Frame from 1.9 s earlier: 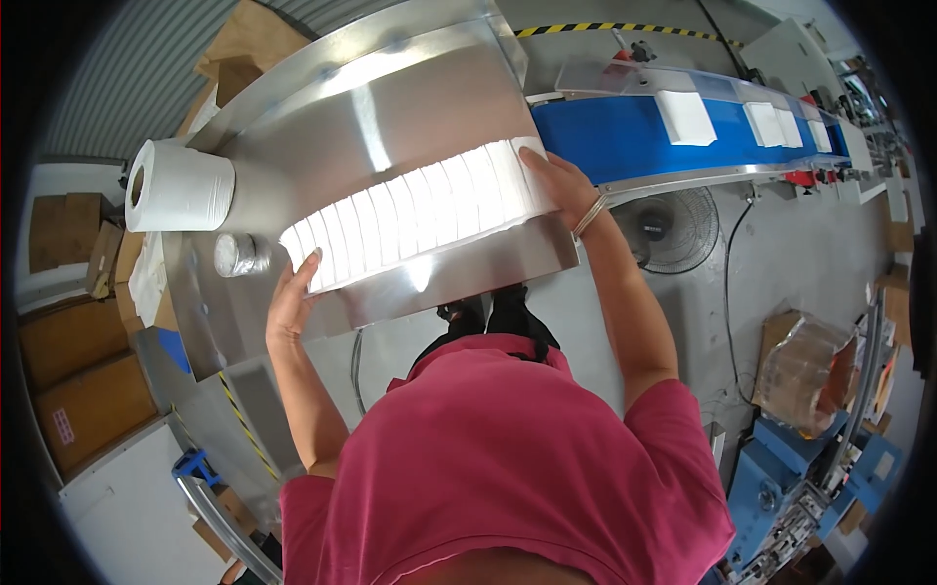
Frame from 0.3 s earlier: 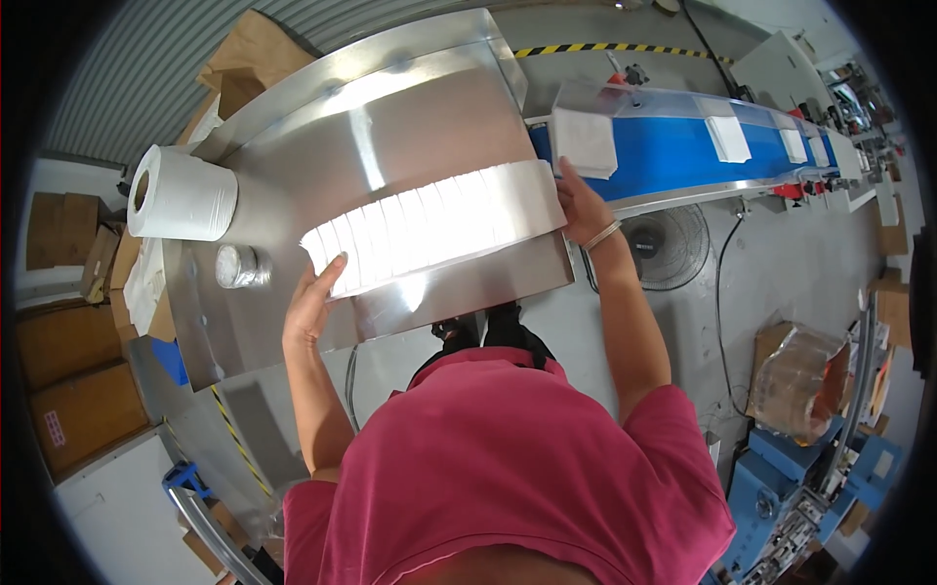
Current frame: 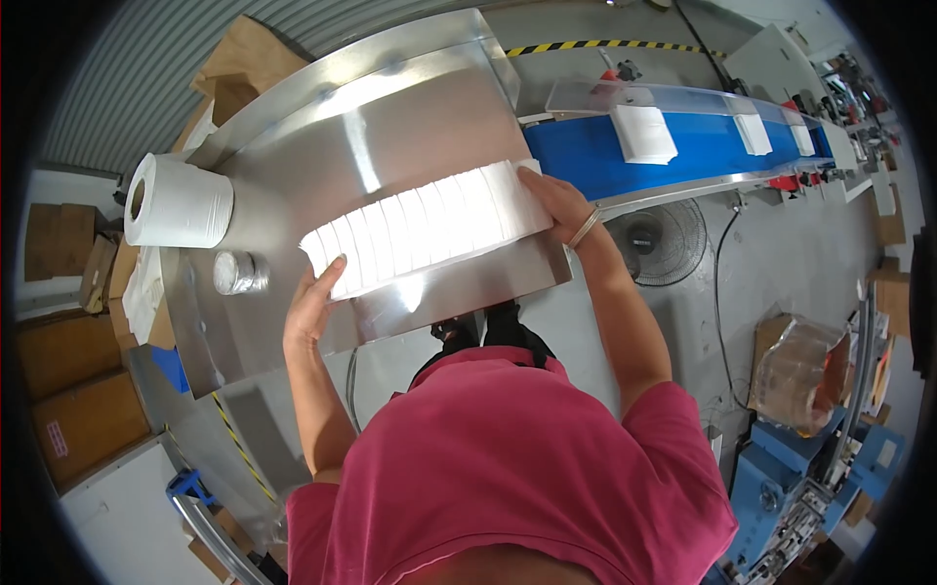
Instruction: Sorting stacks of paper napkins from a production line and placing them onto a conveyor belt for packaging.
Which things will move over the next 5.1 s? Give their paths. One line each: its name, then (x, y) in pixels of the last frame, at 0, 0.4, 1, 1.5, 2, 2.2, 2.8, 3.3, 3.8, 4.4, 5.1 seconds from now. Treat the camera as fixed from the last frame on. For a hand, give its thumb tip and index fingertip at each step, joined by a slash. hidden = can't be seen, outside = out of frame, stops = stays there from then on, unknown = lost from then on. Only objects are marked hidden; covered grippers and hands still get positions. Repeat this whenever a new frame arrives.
row of white paper napkins: (425, 224) (429, 225) (430, 219) (440, 218) (449, 214) (443, 215) (451, 213) (441, 219) (442, 219) (445, 211) (363, 227)
small white napkin stack: (529, 195) (785, 141) (785, 141) (785, 141) (785, 141) (785, 141) (785, 141) (785, 141) hidden hidden hidden
small white napkin stack: hidden (529, 199) (549, 164) (710, 133) (710, 133) (710, 133) (710, 133) (710, 133) (710, 133) (710, 133) hidden
small white napkin stack: hidden hidden hidden (539, 194) (586, 140) stops
small white napkin stack: hidden hidden hidden hidden hidden hidden hidden hidden (534, 195) (772, 144) (772, 144)
left hand: (340, 258)/(333, 252) (355, 254)/(343, 250) (366, 249)/(354, 244) (382, 244)/(367, 236) (388, 244)/(356, 248) (394, 242)/(364, 245) (394, 241)/(364, 243) (393, 241)/(364, 243) (394, 241)/(368, 241) (393, 237)/(371, 235) (392, 238)/(308, 224)
right hand: (514, 178)/(513, 186) (521, 170)/(510, 187) (551, 176)/(540, 173) (517, 169)/(504, 183) (541, 159)/(522, 171) (510, 181)/(515, 174) (525, 176)/(539, 171) (511, 179)/(506, 176) (520, 170)/(510, 185) (527, 172)/(512, 181) (389, 267)/(413, 199)

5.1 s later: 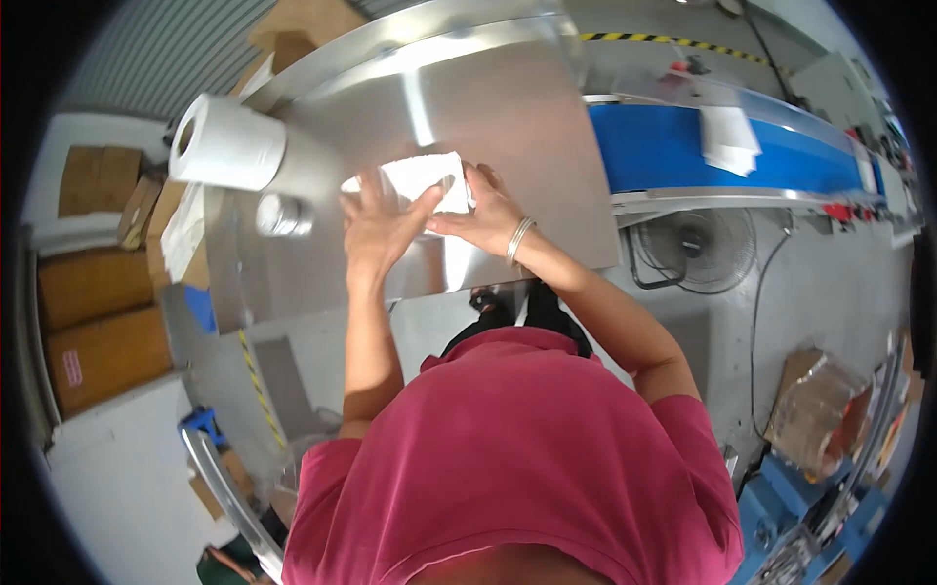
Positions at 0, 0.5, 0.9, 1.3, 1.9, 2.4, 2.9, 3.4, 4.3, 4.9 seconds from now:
row of white paper napkins: (410, 184) (402, 196) (415, 193) (480, 189) (491, 185) (488, 186) (493, 185) stops
small white napkin stack: hidden hidden hidden hidden (557, 166) (580, 170) (593, 160) (853, 166) stops
small white napkin stack: hidden hidden hidden hidden hidden hidden hidden hidden (578, 175) (618, 177)
left hand: (439, 197)/(354, 177) (416, 202)/(333, 181) (360, 194)/(363, 206) (447, 192)/(433, 192) (451, 192)/(435, 190) (448, 193)/(434, 190) (447, 191)/(429, 189) (456, 188)/(442, 187) stops
right hand: (432, 226)/(463, 163) (450, 184)/(458, 176) (471, 157)/(473, 154) (518, 167)/(536, 149) (551, 147)/(544, 158) (570, 185)/(565, 178) (564, 176)/(568, 164) (565, 152)/(558, 165) (571, 158)/(550, 172) (562, 142)/(542, 166)

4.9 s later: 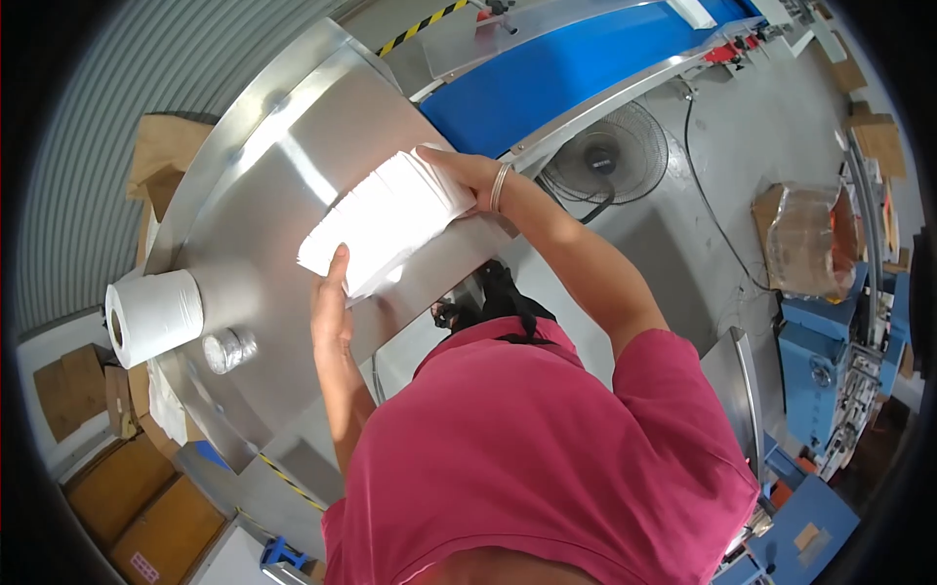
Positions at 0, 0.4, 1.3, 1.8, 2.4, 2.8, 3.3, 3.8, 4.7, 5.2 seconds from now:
row of white paper napkins: (384, 219) (388, 206) (396, 212) (388, 218) (386, 214) (356, 233) (369, 245) (356, 250) (357, 250) (344, 251)
small white napkin stack: (444, 175) (452, 129) outside outside outside outside hidden hidden hidden hidden
small white napkin stack: hidden hidden hidden (412, 182) (599, 5) (599, 5) (599, 5) (599, 5) (599, 5) hidden
small white napkin stack: hidden hidden hidden hidden hidden (345, 214) outside stops
small white napkin stack: hidden hidden hidden hidden hidden hidden hidden (377, 240) (468, 101) (556, 51)
left hand: (342, 247)/(342, 243) (360, 232)/(351, 231) unknown
right hand: (418, 151)/(415, 180) (464, 135)/(453, 151) (414, 173)/(425, 174) (443, 169)/(461, 159) (408, 178)/(417, 181) (400, 211)/(406, 194) (450, 143)/(449, 172) (387, 196)/(395, 202) (524, 89)/(509, 79) (357, 211)/(381, 205)

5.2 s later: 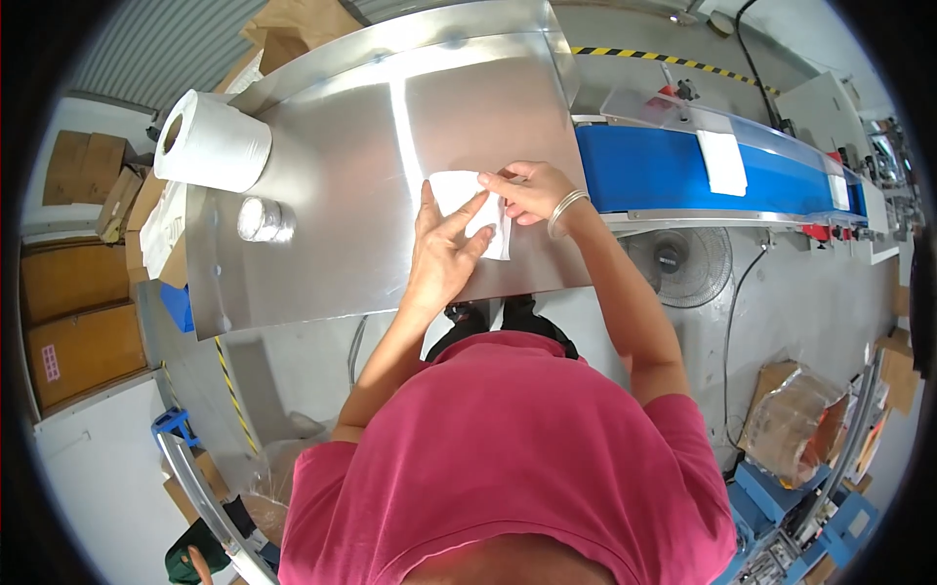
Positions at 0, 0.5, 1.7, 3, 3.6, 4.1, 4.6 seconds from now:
row of white paper napkins: (457, 205) (452, 205) (437, 208) (773, 188) (773, 188) (773, 188) hidden
small white napkin stack: (496, 219) (531, 190) (767, 167) (767, 167) hidden hidden hidden
small white napkin stack: hidden hidden (610, 150) (816, 181) hidden hidden hidden
left hand: (490, 234)/(481, 194) (476, 228)/(462, 189) (430, 223)/(395, 190) (502, 236)/(505, 206) (458, 259)/(460, 241) (319, 294)/(320, 283) (310, 343)/(306, 336)
right hand: (482, 178)/(497, 184) (569, 178)/(558, 160) (646, 161)/(642, 149) (638, 176)/(655, 162) (466, 240)/(468, 230) (341, 288)/(340, 275) (314, 297)/(301, 283)

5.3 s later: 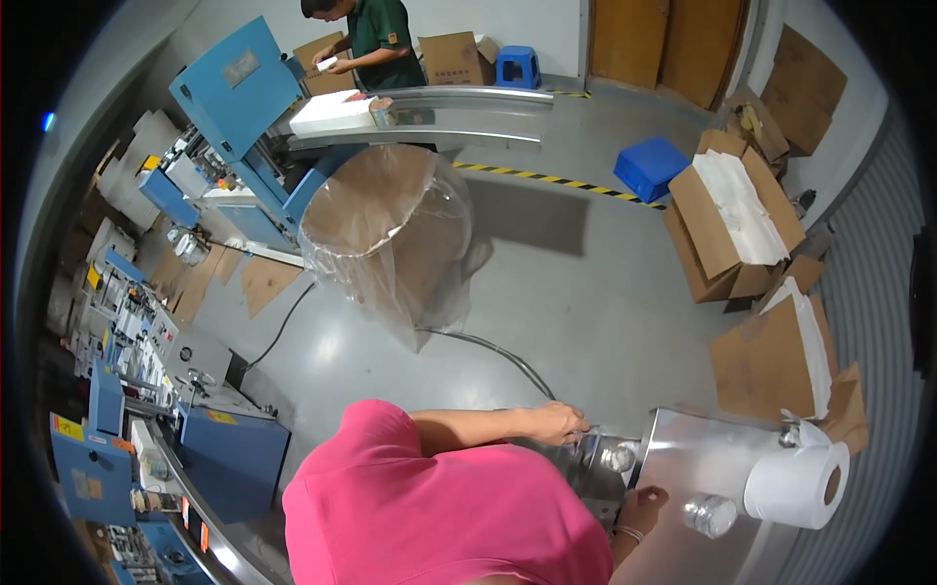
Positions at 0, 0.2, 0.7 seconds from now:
left hand: (575, 440)/(579, 431) (553, 404)/(557, 394) (531, 378)/(536, 366)
right hand: (633, 491)/(652, 485) (634, 498)/(645, 502) (629, 516)/(646, 512)

